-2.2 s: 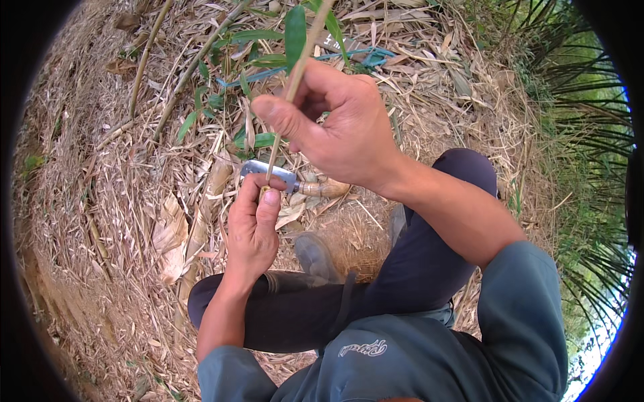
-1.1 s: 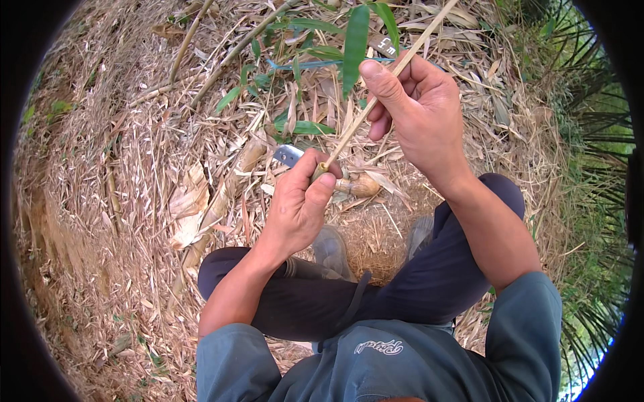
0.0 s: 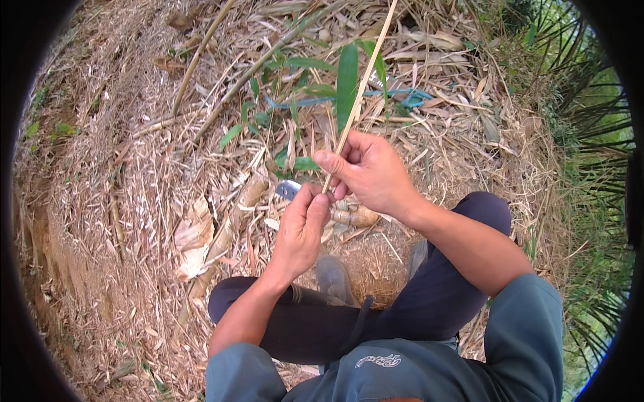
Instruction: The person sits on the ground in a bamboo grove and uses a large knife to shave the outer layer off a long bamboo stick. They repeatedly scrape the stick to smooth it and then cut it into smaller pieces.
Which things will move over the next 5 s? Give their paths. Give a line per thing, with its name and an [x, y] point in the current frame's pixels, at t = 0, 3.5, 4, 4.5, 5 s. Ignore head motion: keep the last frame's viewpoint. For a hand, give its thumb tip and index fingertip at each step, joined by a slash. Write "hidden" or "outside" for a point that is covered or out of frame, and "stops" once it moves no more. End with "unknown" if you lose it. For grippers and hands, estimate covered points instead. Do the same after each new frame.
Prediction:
long shaved bamboo stick: [360, 92] [429, 179] stops
thin flexible bamboo strip: hidden [399, 253] [404, 248] [399, 247] [335, 176]
left hand: [322, 194]/[331, 203] [388, 247]/[392, 242] [390, 247]/[394, 243] [388, 248]/[396, 241] [351, 166]/[350, 161]

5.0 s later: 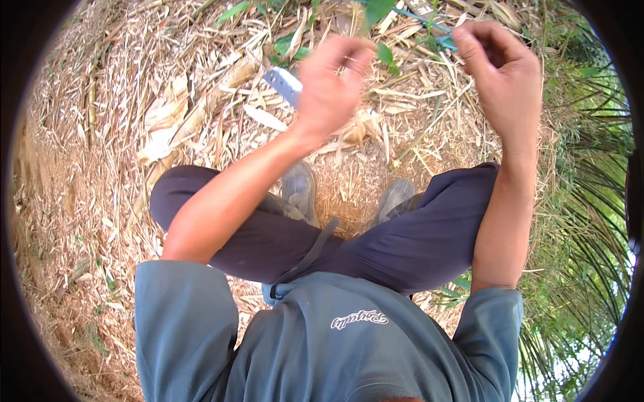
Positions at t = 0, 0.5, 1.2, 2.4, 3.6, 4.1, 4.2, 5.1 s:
large knife with wooden handle: [294, 95] [294, 95] [294, 95] [294, 95] [294, 95] [306, 103] [313, 103] [274, 81]
thin flexible bamboo strip: [347, 64] [319, 36] [335, 41] [368, 47] [318, 53] [248, 62] stops
left hand: [371, 61]/[371, 56] [295, 33]/[303, 23] [295, 47]/[292, 41] [311, 49]/[304, 58] [280, 70]/[278, 69] [238, 73]/[237, 77] [242, 78]/[241, 81] [244, 72]/[240, 74]
right hand: [455, 35]/[455, 33] [337, 58]/[346, 44] [356, 46]/[357, 41] [358, 50]/[368, 51] [343, 49]/[344, 43] [339, 128]/[341, 107] [344, 138]/[344, 114] [297, 106]/[309, 98]

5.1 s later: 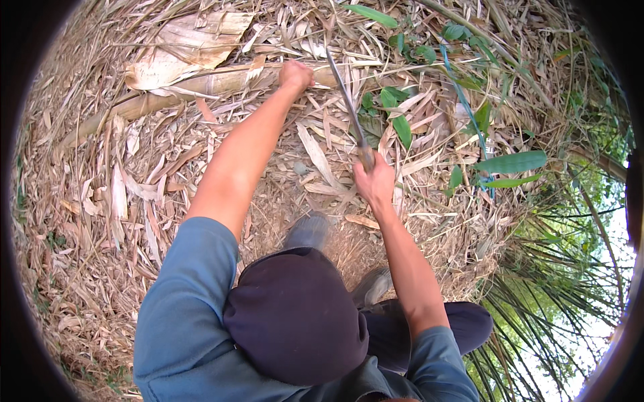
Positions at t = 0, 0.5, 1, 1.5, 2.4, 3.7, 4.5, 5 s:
large knife with wooden handle: [355, 123] [338, 92] [369, 61] [350, 92] [342, 98] [328, 98] [361, 177] [354, 189]
thin flexible bamboo strip: [327, 66] [324, 68] [325, 70] [326, 72] [322, 73] [316, 72] [326, 65] [338, 40]
left hand: [310, 71]/[305, 69] [312, 74]/[308, 73] [314, 72]/[308, 72] [313, 77]/[311, 79] [310, 73]/[307, 73] [309, 76]/[279, 64] [310, 78]/[310, 68] [304, 42]/[310, 35]
right hand: [357, 163]/[368, 162] [337, 119]/[351, 123] [341, 89]/[354, 90] [346, 121]/[353, 125] [339, 125]/[352, 123] [328, 112]/[341, 111] [352, 209]/[365, 206] [397, 176]/[415, 167]

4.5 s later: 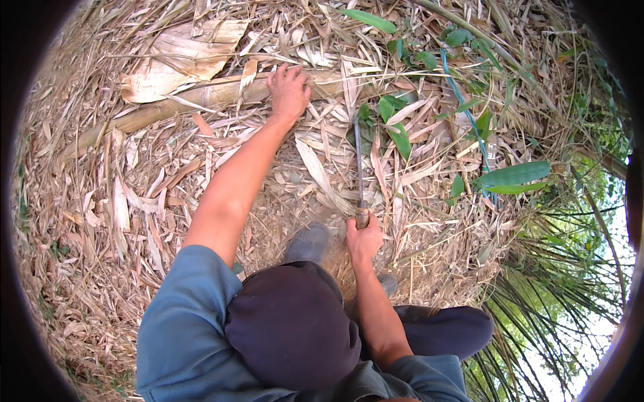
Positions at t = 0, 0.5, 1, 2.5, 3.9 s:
large knife with wooden handle: [360, 186] [354, 199] stops
thin flexible bamboo strip: [322, 72] [331, 49] [556, 231] [538, 264] [515, 232]
left hand: [306, 87]/[306, 77] [296, 53]/[302, 46] [545, 234]/[563, 224] [530, 266]/[539, 267] [509, 233]/[506, 223]
right hand: [351, 219]/[365, 215] [395, 188]/[414, 179] [542, 257]/[575, 244] [532, 265]/[540, 268] [517, 243]/[519, 246]

